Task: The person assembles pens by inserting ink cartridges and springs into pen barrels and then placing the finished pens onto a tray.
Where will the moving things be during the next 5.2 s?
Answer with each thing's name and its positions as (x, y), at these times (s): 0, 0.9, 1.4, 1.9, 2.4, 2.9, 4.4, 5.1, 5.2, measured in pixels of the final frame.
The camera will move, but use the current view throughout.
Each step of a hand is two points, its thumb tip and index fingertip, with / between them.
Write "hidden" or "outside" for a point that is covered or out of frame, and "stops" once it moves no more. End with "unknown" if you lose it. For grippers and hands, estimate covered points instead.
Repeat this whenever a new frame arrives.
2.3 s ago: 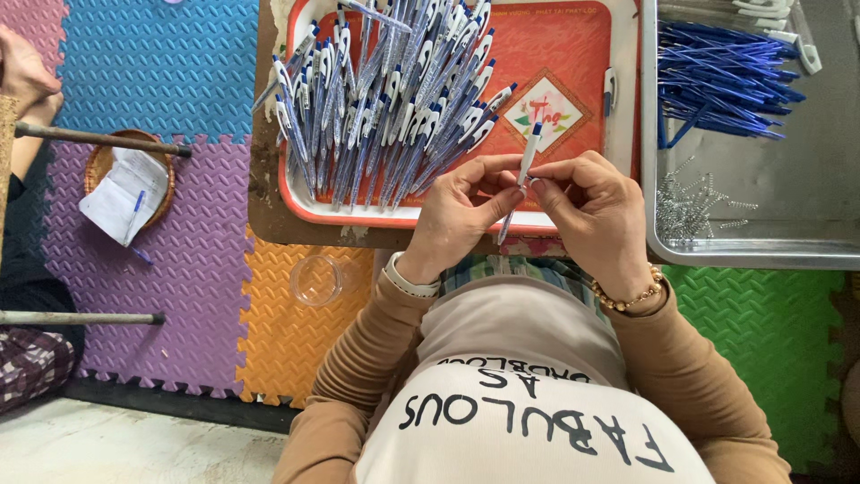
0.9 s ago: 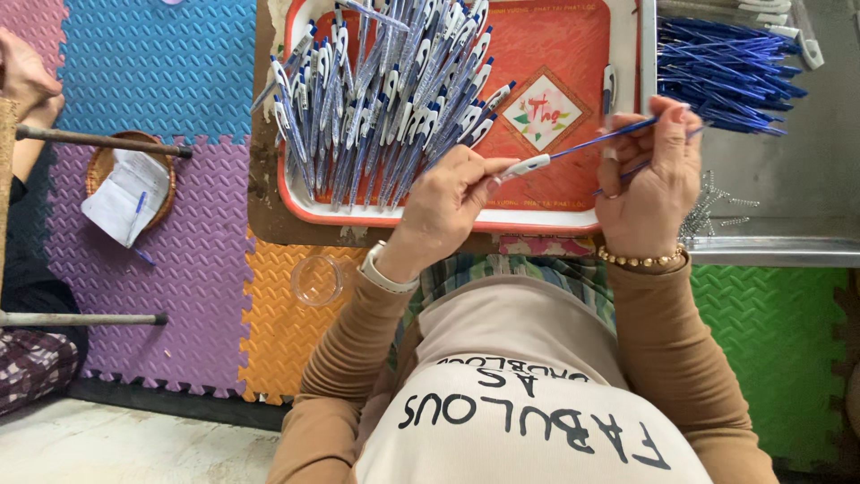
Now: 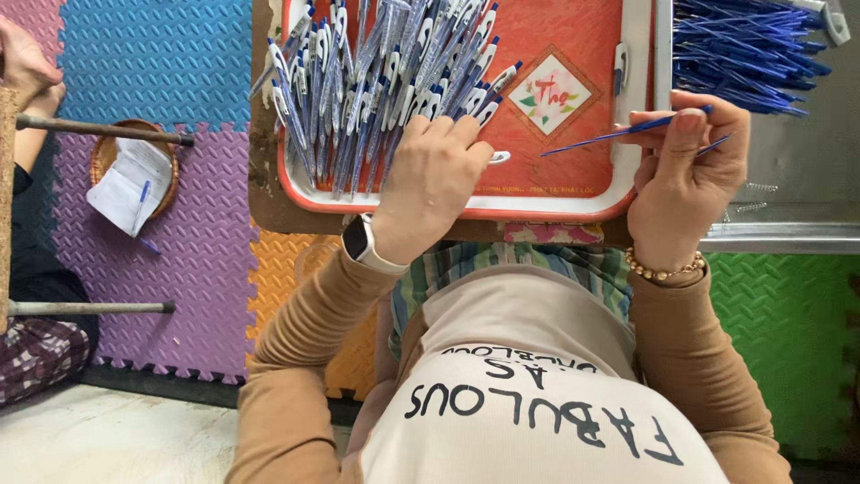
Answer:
clear pen barrel with white clip: (486, 159) (525, 159) (554, 144) (596, 178) outside hidden hidden hidden hidden
clear pen barrel with white clip: hidden hidden hidden hidden hidden hidden (529, 141) (534, 172) (533, 172)
blue ink cartridge: (625, 132) (673, 121) (760, 51) (704, 37) stops
thin blue stick: (712, 144) (747, 140) (835, 6) hidden hidden hidden hidden hidden hidden
left hand: (481, 157)/(473, 166) (529, 169)/(523, 175) (542, 152)/(556, 138) (581, 185)/(596, 172) (522, 167)/(534, 158) (501, 162)/(510, 152) (517, 168)/(522, 130) (537, 189)/(537, 152) (537, 187)/(535, 151)
right hand: (695, 110)/(678, 109) (698, 104)/(684, 118) (801, 17)/(784, 33) (699, 112)/(679, 117) outside (815, 100)/(830, 81) (650, 183)/(627, 170) (554, 173)/(550, 165) (552, 176)/(550, 164)

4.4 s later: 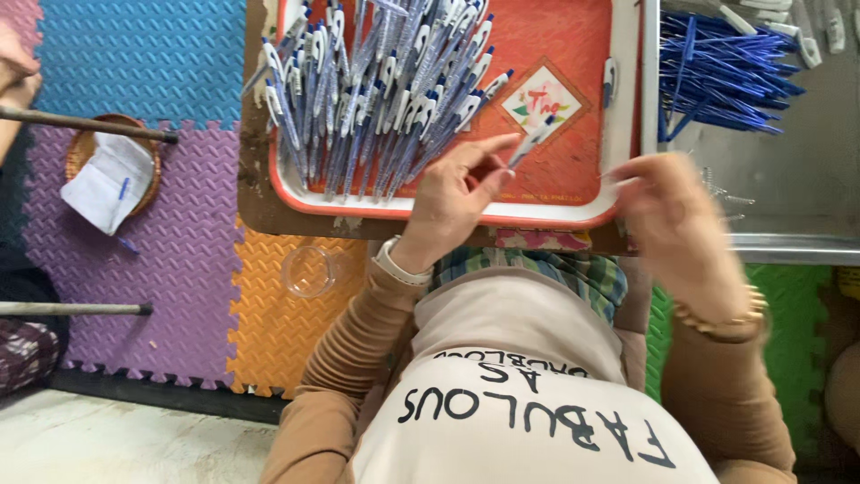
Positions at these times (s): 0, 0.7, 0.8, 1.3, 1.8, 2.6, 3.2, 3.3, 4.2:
clear pen barrel with white clip: (523, 149) (527, 180) (526, 180) (523, 164) (513, 170) (523, 171) (508, 166) (513, 162) (490, 175)
thin blue stick: hidden hidden hidden hidden hidden hidden (553, 169) (576, 151) (603, 184)
left hand: (510, 174)/(516, 138) (530, 196)/(530, 160) (530, 194)/(529, 159) (520, 183)/(519, 152) (515, 184)/(513, 157) (522, 188)/(519, 159) (514, 183)/(514, 156) (507, 186)/(512, 162) (482, 184)/(498, 167)
right hand: (637, 193)/(615, 179) (546, 181)/(543, 173) (545, 184)/(543, 172) (536, 177)/(534, 168) (541, 180)/(537, 166) (538, 179)/(533, 169) (529, 175)/(532, 152) (558, 153)/(549, 136) (641, 121)/(615, 114)

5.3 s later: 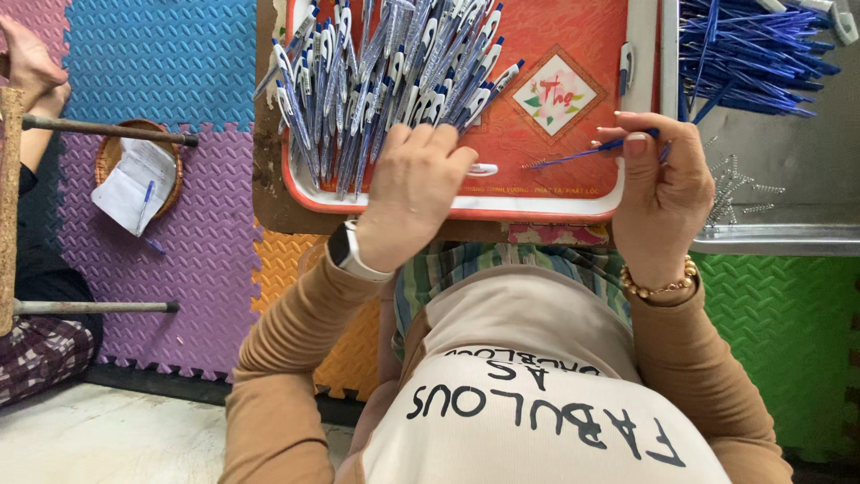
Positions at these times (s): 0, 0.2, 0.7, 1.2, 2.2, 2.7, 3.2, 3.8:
clear pen barrel with white clip: (468, 171) (479, 150) (488, 156) (488, 165) (513, 183) outside hidden hidden
blue ink cartridge: (598, 149) (601, 149) (646, 131) (583, 156) hidden hidden hidden hidden
thin blue stick: (665, 152) (686, 147) (716, 136) hidden hidden hidden hidden (559, 176)
left hand: (467, 164)/(461, 166) (477, 159)/(474, 147) (503, 170)/(505, 174) (513, 179)/(508, 170) (520, 191)/(522, 179) (520, 190)/(525, 183) (499, 167)/(503, 164) (496, 101)/(489, 93)
right hand: (644, 129)/(625, 122) (664, 124)/(646, 122) (685, 114)/(662, 108) (626, 139)/(622, 130) (557, 166)/(545, 147) (791, 137)/(779, 120) unknown

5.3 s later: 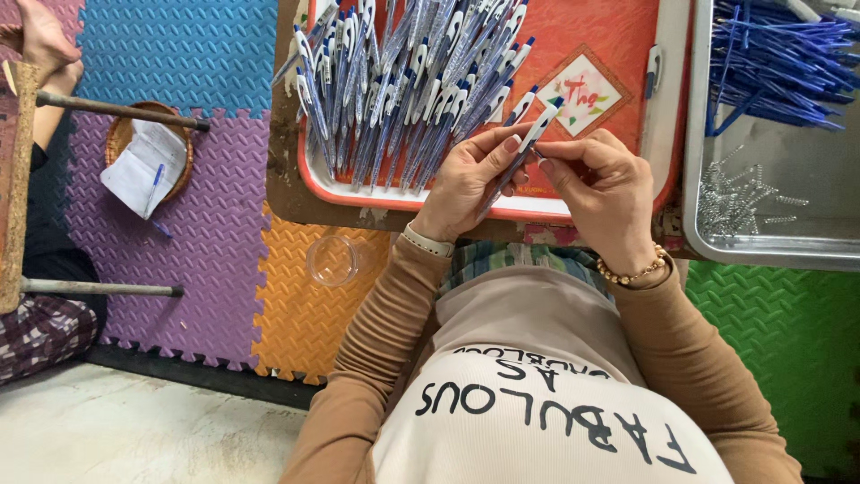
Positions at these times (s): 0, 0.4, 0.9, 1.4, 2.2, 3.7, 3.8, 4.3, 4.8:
clear pen barrel with white clip: (520, 156) (525, 156) (530, 154) (532, 157) (551, 152) (493, 123) (521, 127) (525, 141) (547, 161)
blue ink cartridge: hidden hidden hidden hidden hidden (583, 148) (580, 152) (590, 177) (822, 24)
thin blue stick: hidden hidden hidden hidden (624, 131) (653, 155) (651, 159) (624, 201) (856, 41)
left hand: (515, 140)/(531, 126) (521, 143)/(533, 128) (532, 144)/(538, 123) (536, 151)/(538, 127) (541, 162)/(555, 135) (486, 134)/(502, 116) (514, 142)/(526, 116) (549, 156)/(551, 148) (541, 162)/(549, 146)
right hand: (543, 158)/(544, 144) (546, 159)/(545, 147) (554, 159)/(547, 146) (551, 160)/(549, 149) (600, 110)/(589, 106) (610, 141)/(603, 132) (607, 143)/(602, 134) (599, 186)/(596, 162) (811, 38)/(814, 26)

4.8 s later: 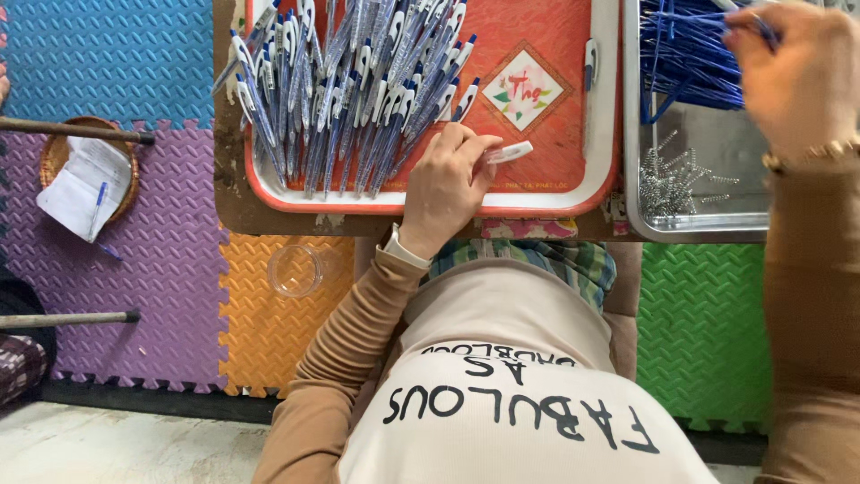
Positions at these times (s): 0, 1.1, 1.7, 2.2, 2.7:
thin blue stick: (766, 31) hidden outside hidden hidden
right hand: (728, 29)/(730, 18) (788, 12)/(782, 36) outside unknown

